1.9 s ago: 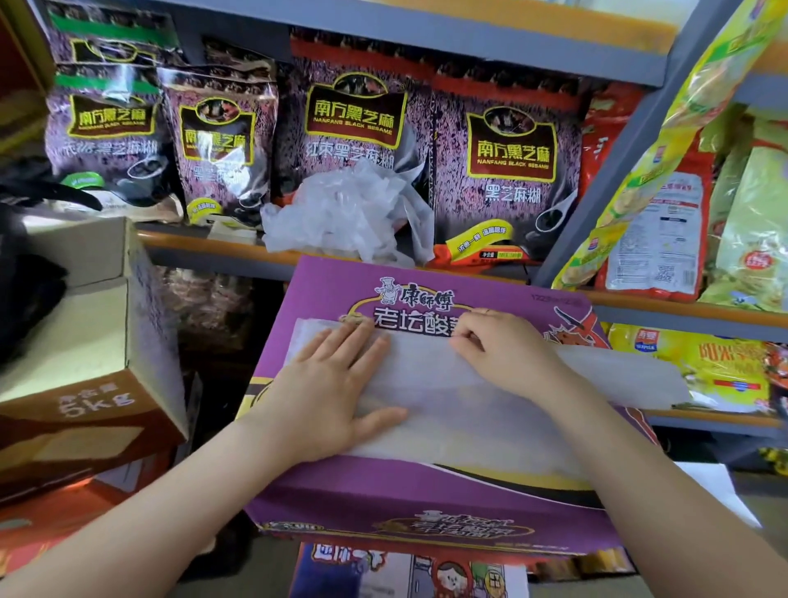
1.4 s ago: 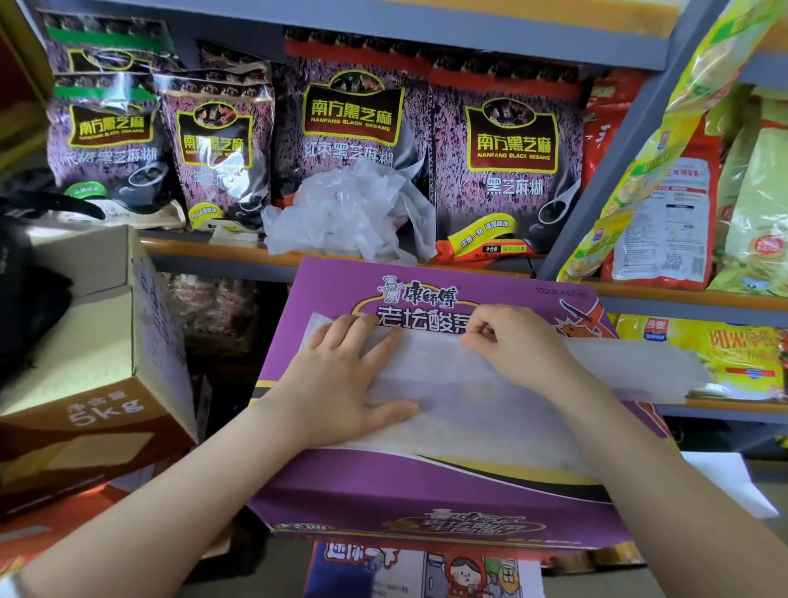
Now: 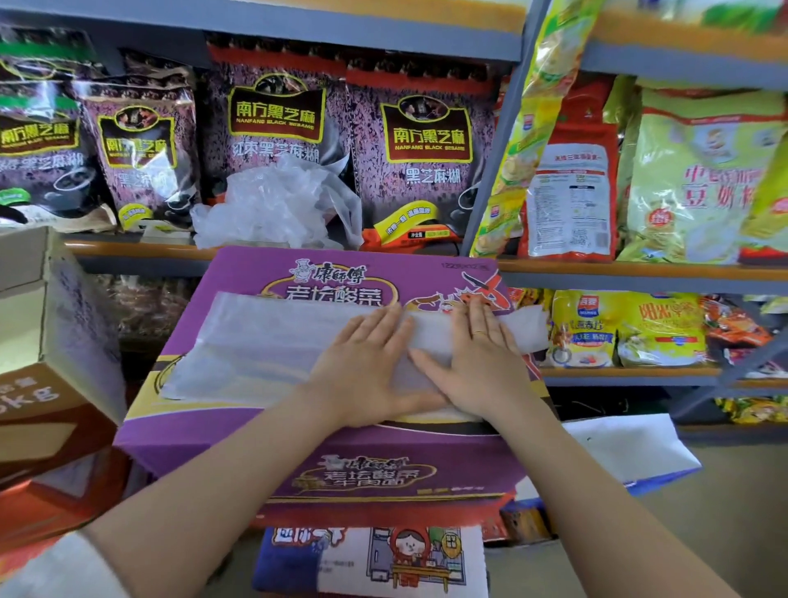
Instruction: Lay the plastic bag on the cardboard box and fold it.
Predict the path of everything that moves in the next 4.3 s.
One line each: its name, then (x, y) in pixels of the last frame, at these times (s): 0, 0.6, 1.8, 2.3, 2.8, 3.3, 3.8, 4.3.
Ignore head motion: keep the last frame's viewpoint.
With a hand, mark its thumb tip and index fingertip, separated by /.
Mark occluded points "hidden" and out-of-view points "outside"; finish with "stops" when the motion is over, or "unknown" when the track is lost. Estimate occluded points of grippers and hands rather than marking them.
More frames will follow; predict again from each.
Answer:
translucent white plastic bag: (332, 351) (353, 355) (431, 388) (423, 370) (402, 365) (400, 363) (396, 365) (382, 367)
left hand: (445, 402)/(417, 306) (444, 417)/(404, 305) (449, 469)/(486, 422) (423, 389)/(434, 435) (366, 356)/(355, 335) (414, 400)/(389, 308) (416, 390)/(405, 314) (409, 420)/(382, 301)
right hand: (408, 347)/(457, 295) (451, 328)/(466, 280) (644, 416)/(579, 421) (455, 319)/(438, 335) (419, 289)/(428, 303) (404, 283)/(425, 304) (407, 277)/(416, 290) (388, 334)/(398, 297)

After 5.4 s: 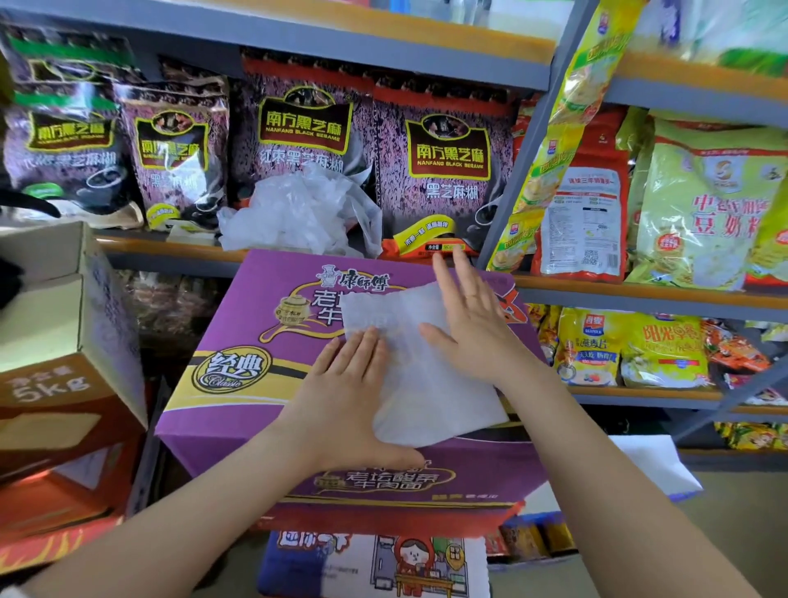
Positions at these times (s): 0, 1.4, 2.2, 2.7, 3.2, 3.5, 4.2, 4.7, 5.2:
translucent white plastic bag: (416, 364) (397, 366) (396, 356) (378, 357) (401, 366) (396, 365) (393, 368) (408, 416) (591, 424)
left hand: (428, 462)/(387, 323) (352, 357)/(330, 382) (392, 373)/(365, 341) (396, 386)/(368, 312) (434, 368)/(416, 298) (387, 373)/(382, 313) (391, 413)/(363, 333) (378, 483)/(387, 389) (553, 468)/(541, 458)
right hand: (417, 320)/(428, 257) (443, 344)/(455, 372) (433, 326)/(452, 350) (394, 344)/(392, 317) (402, 359)/(404, 309) (415, 356)/(414, 313) (411, 400)/(409, 327) (445, 461)/(429, 383) (635, 422)/(638, 437)

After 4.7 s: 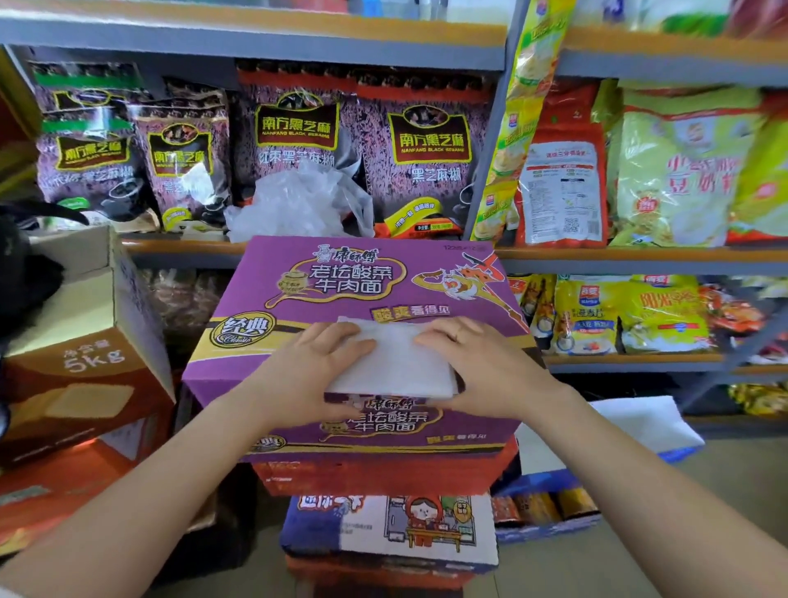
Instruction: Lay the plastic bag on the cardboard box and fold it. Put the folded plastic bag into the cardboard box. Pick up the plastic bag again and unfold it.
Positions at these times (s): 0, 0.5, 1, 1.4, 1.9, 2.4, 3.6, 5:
translucent white plastic bag: (394, 359) (554, 354) (658, 382) (594, 439) hidden hidden hidden hidden
translucent white plastic bag: (311, 203) (311, 203) (311, 203) (311, 203) (311, 203) (311, 203) (303, 208) (410, 209)
blue paper bag with white interior: (622, 438) (622, 438) (636, 414) (594, 446) (589, 459) (570, 454) stops
left hand: (369, 411)/(376, 338) (507, 376)/(498, 370) (615, 391)/(605, 392) (547, 409)/(540, 405) (542, 417)/(543, 408) (586, 320)/(572, 318) (262, 216)/(258, 209) (359, 192)/(362, 147)
right hand: (429, 395)/(412, 331) (592, 348)/(593, 359) (682, 374)/(684, 388) (613, 440)/(613, 443) (591, 437)/(598, 444) (607, 319)/(609, 324) (325, 185)/(338, 157) (370, 150)/(375, 153)

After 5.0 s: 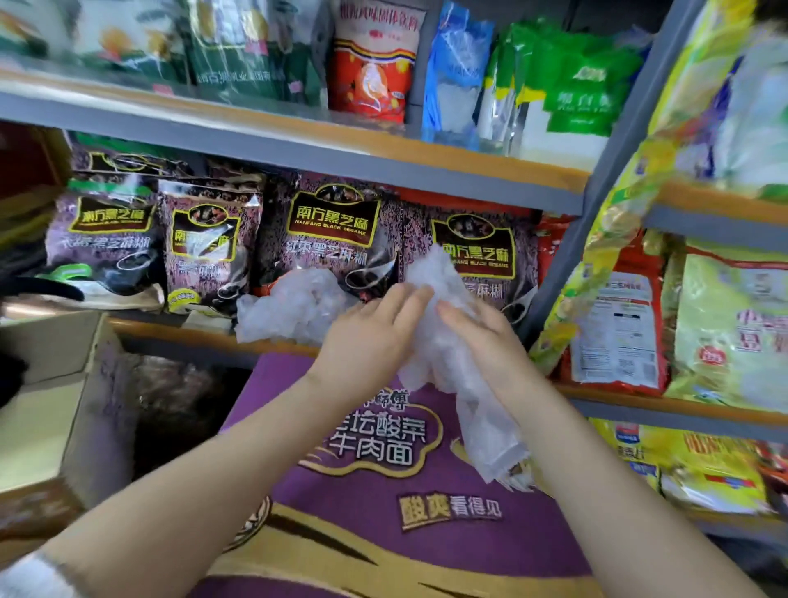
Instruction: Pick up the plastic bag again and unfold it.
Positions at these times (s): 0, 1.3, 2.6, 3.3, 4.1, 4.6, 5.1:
translucent white plastic bag: (458, 358) outside outside outside outside outside (323, 569)
left hand: (403, 341)/(415, 291) (420, 592)/outside (290, 501)/(304, 478) (282, 538)/(270, 499) (314, 447)/(300, 374) (356, 423)/(344, 429) (293, 384)/(290, 401)
right hand: (426, 299)/(426, 292) (531, 431)/(544, 457) (390, 413)/(396, 437) (447, 419)/(472, 455) (439, 447)/(434, 466) (432, 447)/(410, 416) (363, 431)/(386, 424)

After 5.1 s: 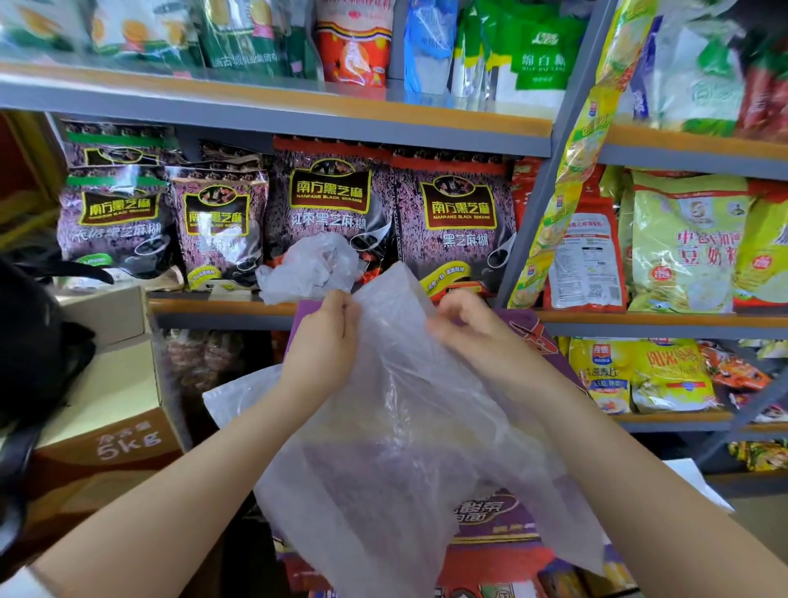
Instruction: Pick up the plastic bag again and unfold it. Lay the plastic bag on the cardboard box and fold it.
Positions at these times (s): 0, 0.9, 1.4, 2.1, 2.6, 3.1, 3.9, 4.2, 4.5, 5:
translucent white plastic bag: (394, 432) (385, 438) (425, 432) (439, 439) (464, 447) (437, 370) (449, 371) (446, 379) (451, 376) (454, 410)
left hand: (351, 300)/(351, 314) (306, 326)/(301, 304) (448, 360)/(421, 328) (434, 324)/(416, 307) (418, 353)/(384, 347) (419, 360)/(389, 316) (434, 435)/(383, 399) (417, 518)/(381, 417) (393, 456)/(385, 442) (324, 410)/(311, 423)
right hand: (417, 317)/(430, 316) (462, 365)/(471, 369) (471, 339)/(486, 340) (470, 330)/(485, 341) (489, 361)/(507, 345) (405, 344)/(406, 306) (414, 404)/(404, 356) (444, 387)/(446, 345) (454, 397)/(460, 405) (438, 372)/(466, 389)

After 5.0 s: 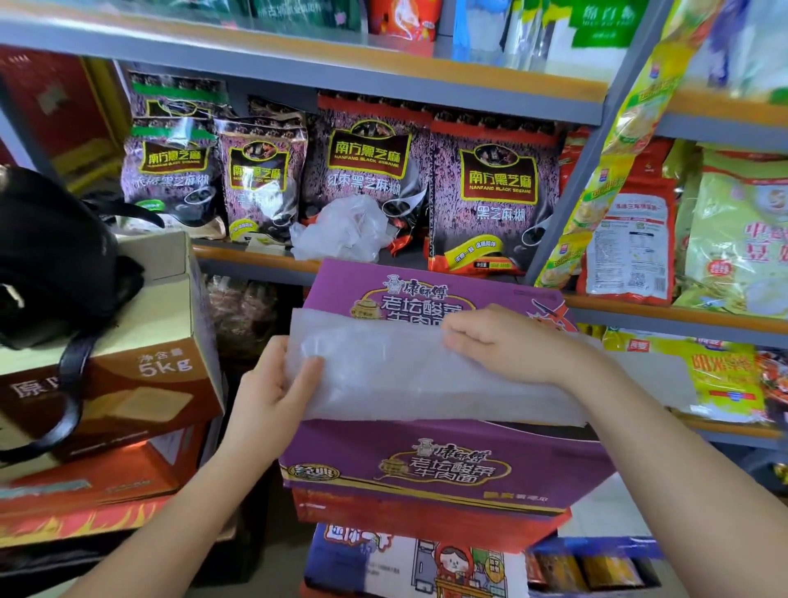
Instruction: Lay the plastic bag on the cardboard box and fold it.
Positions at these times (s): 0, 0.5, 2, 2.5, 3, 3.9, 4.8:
translucent white plastic bag: (449, 370) (435, 375) (430, 362) (446, 361) (431, 363) stops
left hand: (327, 353)/(314, 364) (310, 374)/(292, 383) (413, 387)/(369, 306) (418, 388)/(366, 306) (414, 398)/(363, 307) (381, 391)/(337, 306) (404, 407)/(384, 320)
right hand: (441, 334)/(464, 352) (419, 347)/(429, 347) (469, 341)/(491, 339) (501, 321)/(510, 324) (440, 336)/(448, 305) (409, 338)/(417, 306) (417, 381)/(419, 333)

